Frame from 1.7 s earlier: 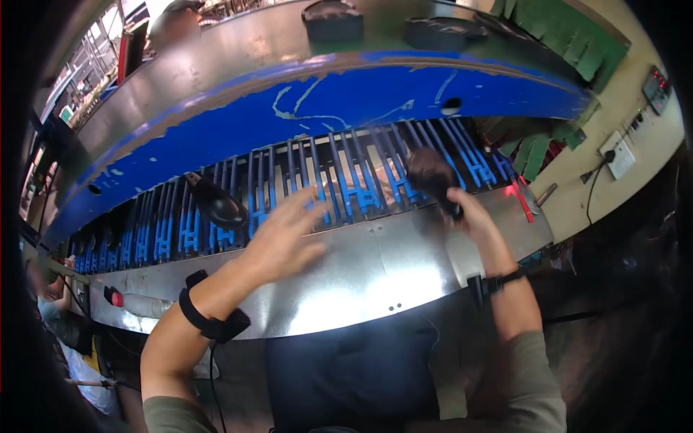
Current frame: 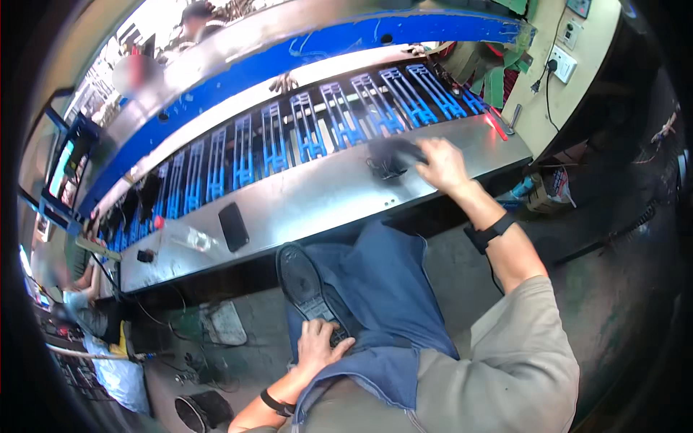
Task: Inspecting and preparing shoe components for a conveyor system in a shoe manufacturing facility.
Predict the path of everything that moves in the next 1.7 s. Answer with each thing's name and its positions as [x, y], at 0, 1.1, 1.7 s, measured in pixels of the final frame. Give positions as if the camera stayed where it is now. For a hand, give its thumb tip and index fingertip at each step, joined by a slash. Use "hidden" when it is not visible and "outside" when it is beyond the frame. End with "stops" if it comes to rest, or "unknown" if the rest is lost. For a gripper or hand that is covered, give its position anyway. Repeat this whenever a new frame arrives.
black leather lace-up shoe: [394, 157] [386, 290] [346, 325]
left hand: [350, 342]/[333, 328] [240, 261]/[283, 249] [283, 284]/[330, 279]
right hand: [420, 164]/[419, 144] [402, 270]/[376, 285] [372, 315]/[343, 313]

